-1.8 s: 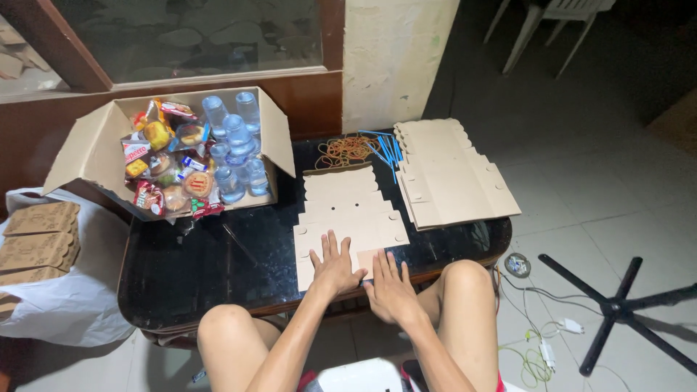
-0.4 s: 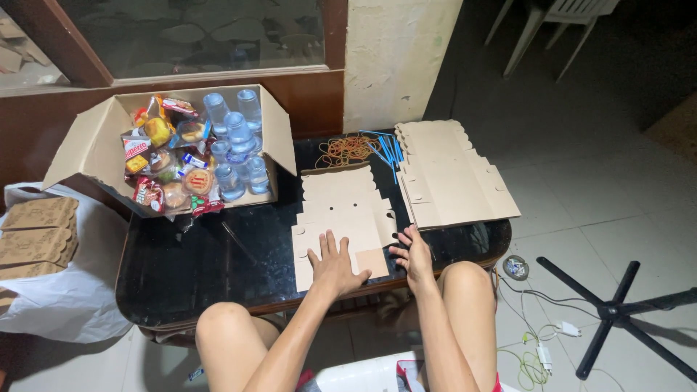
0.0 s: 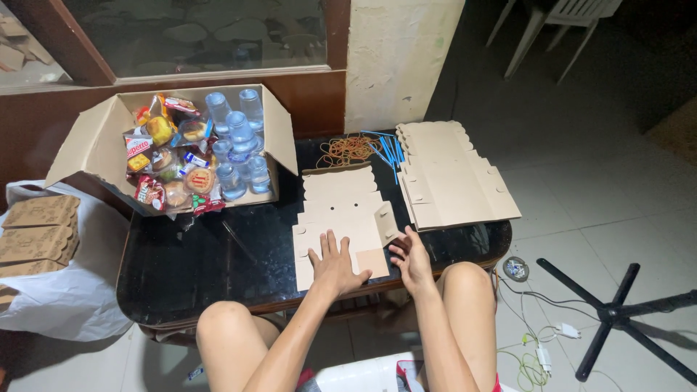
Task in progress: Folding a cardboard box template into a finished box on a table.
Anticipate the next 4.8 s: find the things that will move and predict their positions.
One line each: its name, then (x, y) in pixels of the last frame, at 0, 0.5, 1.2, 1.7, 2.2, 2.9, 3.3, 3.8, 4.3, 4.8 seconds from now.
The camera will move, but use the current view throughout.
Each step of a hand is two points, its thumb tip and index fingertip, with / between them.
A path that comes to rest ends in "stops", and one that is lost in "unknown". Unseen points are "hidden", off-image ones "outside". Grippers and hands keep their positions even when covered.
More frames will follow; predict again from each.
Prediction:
left hand: (371, 274)/(347, 241) (358, 268)/(355, 238) (365, 263)/(358, 242) (358, 251)/(354, 239) (359, 252)/(357, 238) (364, 250)/(359, 234) stops
right hand: (406, 224)/(395, 232) (353, 261)/(365, 243) (360, 243)/(370, 226) (365, 268)/(372, 246) (363, 253)/(369, 235) (365, 232)/(382, 209) (376, 211)/(385, 203) (388, 199)/(396, 202) (397, 197)/(400, 199) (365, 222)/(366, 212)

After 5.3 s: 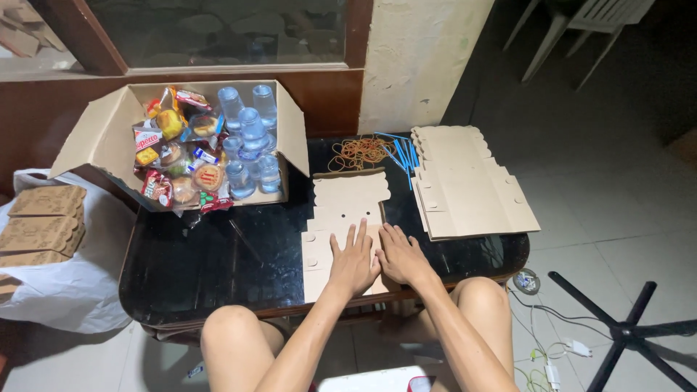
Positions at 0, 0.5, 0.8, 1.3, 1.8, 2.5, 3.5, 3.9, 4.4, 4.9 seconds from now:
left hand: (377, 259)/(371, 247) (377, 258)/(371, 246) (375, 260)/(376, 232) stops
right hand: (378, 249)/(381, 232) (376, 246)/(379, 246) (379, 251)/(377, 225) (377, 230)/(375, 206) (375, 235)/(378, 216) (375, 215)/(385, 196) (373, 220)/(378, 204) (371, 201)/(371, 186) (370, 183)/(370, 172) (369, 184)/(374, 161)

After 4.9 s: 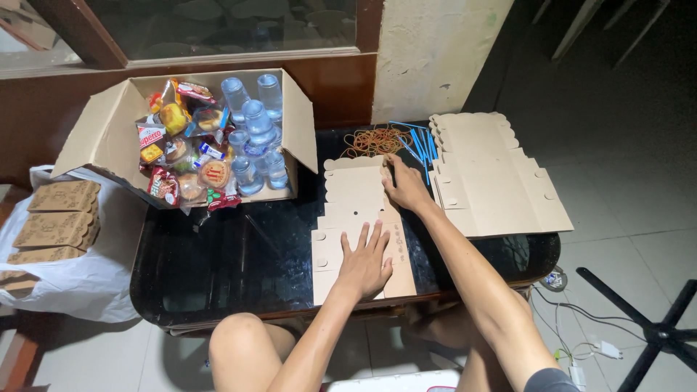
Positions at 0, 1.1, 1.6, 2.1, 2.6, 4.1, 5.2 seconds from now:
left hand: (389, 260)/(388, 234) (391, 261)/(388, 236) (391, 259)/(389, 235) (392, 258)/(385, 238) (380, 260)/(385, 233) (344, 281)/(320, 243) (360, 271)/(345, 260)
right hand: (382, 180)/(387, 155) (385, 217)/(390, 197) (377, 183)/(382, 167) (378, 217)/(385, 199) (381, 260)/(390, 250) (426, 258)/(427, 242) (366, 289)/(365, 251)

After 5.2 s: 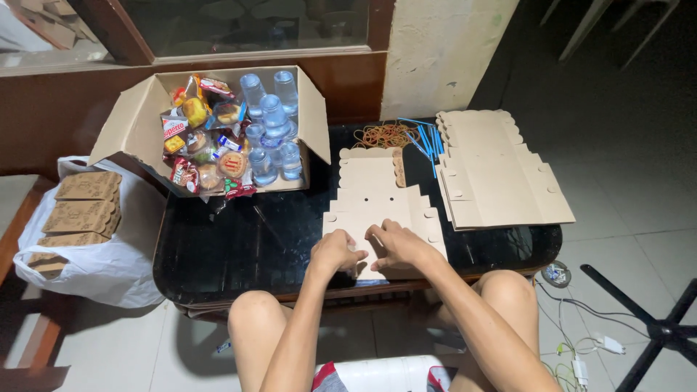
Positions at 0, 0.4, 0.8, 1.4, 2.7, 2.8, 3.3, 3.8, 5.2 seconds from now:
left hand: (366, 256)/(352, 247) (369, 273)/(361, 267) (361, 263)/(356, 248) (361, 272)/(358, 257) (392, 295)/(365, 260) (388, 286)/(361, 255) (405, 309)/(368, 269) (372, 274)/(353, 248) (359, 234)/(354, 214)
right hand: (371, 274)/(371, 239) (377, 241)/(377, 238) (376, 249)/(378, 239) (371, 255)/(374, 235) (374, 256)/(384, 226) stops

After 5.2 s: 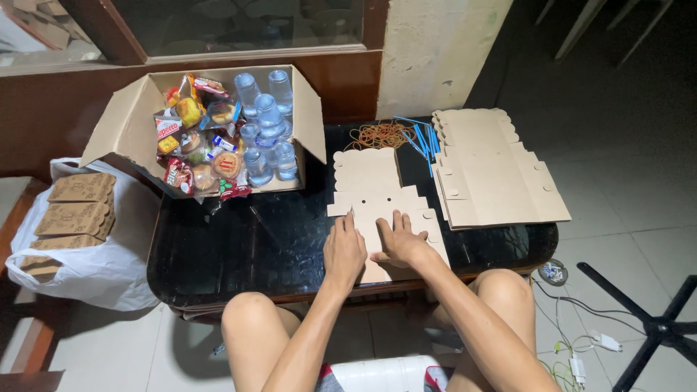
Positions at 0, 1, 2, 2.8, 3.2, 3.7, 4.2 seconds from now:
left hand: (355, 234)/(350, 214) (379, 267)/(360, 245) (370, 255)/(358, 227) (367, 241)/(356, 221) (366, 242)/(348, 219) (365, 241)/(341, 204) (365, 239)/(356, 208)

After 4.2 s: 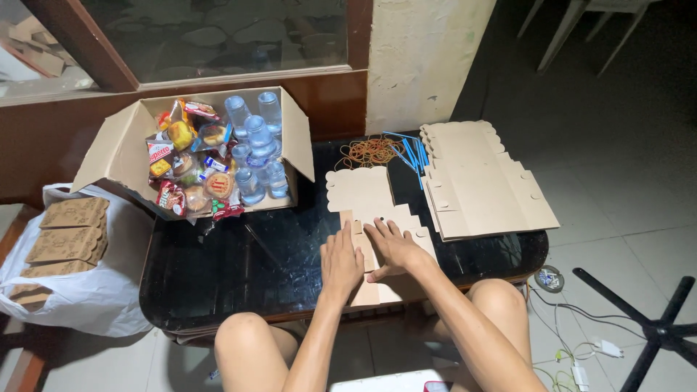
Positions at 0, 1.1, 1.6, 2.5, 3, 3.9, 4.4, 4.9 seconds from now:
flat brown cardboard box template: (371, 235) (372, 235) (373, 236) (373, 245) (374, 245) (375, 254) (376, 262) (377, 264)
left hand: (358, 253)/(347, 222) (357, 251)/(347, 229) (365, 239)/(346, 216) (340, 218)/(323, 203) (347, 232)/(344, 215) (345, 231)/(340, 211) (347, 232)/(342, 211) (347, 229)/(346, 210)
right hand: (366, 284)/(365, 227) (367, 283)/(359, 229) (367, 284)/(357, 230) (371, 294)/(357, 240) (371, 294)/(358, 240) (346, 264)/(355, 236) (351, 290)/(351, 238) (352, 293)/(351, 240)

